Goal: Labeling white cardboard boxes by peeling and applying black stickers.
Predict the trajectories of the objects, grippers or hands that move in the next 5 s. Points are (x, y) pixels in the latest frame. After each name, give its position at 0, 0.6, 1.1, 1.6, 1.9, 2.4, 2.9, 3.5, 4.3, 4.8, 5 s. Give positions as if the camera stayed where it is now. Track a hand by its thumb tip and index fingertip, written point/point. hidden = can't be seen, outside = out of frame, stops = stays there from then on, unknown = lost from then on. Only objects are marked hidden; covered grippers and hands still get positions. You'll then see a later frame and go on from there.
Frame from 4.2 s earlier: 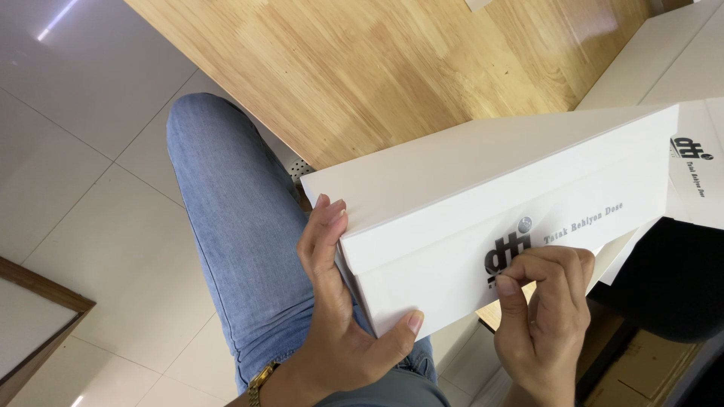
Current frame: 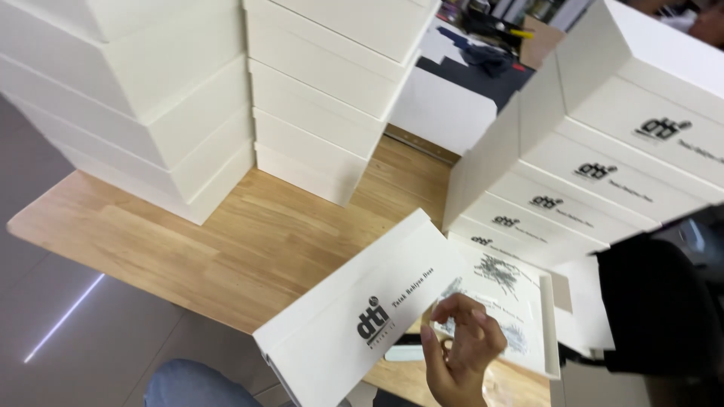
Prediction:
white cardboard box with black logo: hidden hidden (370, 306) (362, 297) (363, 296) (360, 295) (359, 296) (360, 297) (351, 292) (356, 294) (357, 293)
right hand: (431, 323)/(472, 315) (419, 309)/(417, 290) (363, 365)/(375, 325) (362, 347)/(366, 339) (364, 345)/(368, 341) (369, 344)/(372, 338) (368, 341)/(373, 339) stops

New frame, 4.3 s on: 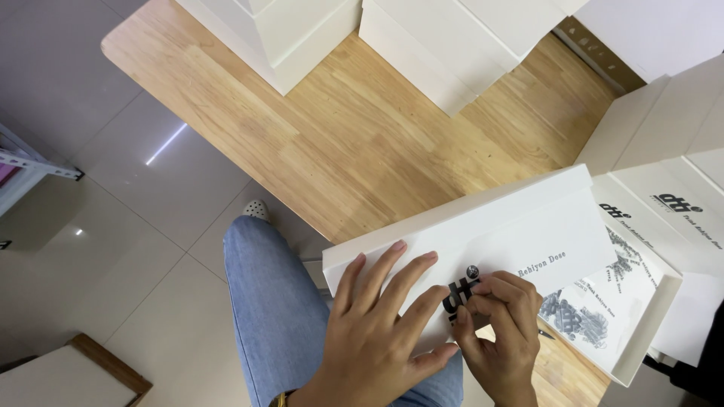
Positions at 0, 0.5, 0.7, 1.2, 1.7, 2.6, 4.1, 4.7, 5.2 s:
left hand: (464, 332)/(441, 291) (454, 330)/(440, 300) (455, 329)/(444, 308) (454, 325)/(442, 314) (453, 327)/(442, 314) (453, 327)/(447, 314) (451, 331)/(445, 322) stops

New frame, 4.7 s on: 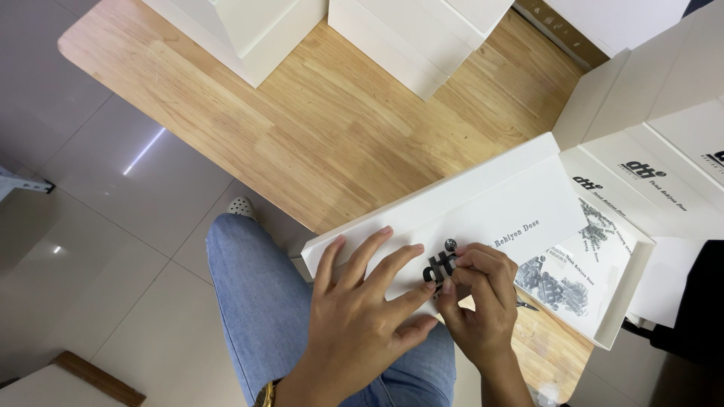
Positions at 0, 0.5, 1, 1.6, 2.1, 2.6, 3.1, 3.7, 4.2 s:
left hand: (431, 305)/(426, 298) (432, 310)/(426, 299) (432, 308)/(424, 303) (433, 307)/(425, 301) (438, 303)/(433, 275) (433, 299)/(434, 271) (437, 302)/(435, 272) (425, 296)/(428, 277) (422, 301)/(429, 279)
right hand: (450, 275)/(454, 280) (452, 277)/(457, 282) (452, 280)/(455, 284) (454, 279)/(457, 284) (451, 281)/(454, 285) (446, 298)/(455, 280) (442, 277)/(447, 278) (451, 269)/(452, 277) (448, 273)/(449, 279)

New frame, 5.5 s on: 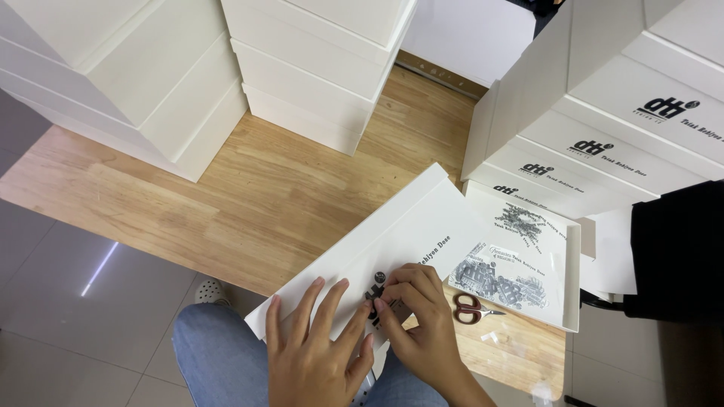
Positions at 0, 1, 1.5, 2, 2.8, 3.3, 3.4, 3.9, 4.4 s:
left hand: (368, 329)/(367, 306) (366, 327)/(362, 301) (363, 326)/(361, 304) (364, 327)/(360, 304) (359, 330)/(359, 304) (364, 335)/(360, 304) (363, 335)/(360, 302) (361, 339)/(356, 301) (362, 336)/(353, 297)

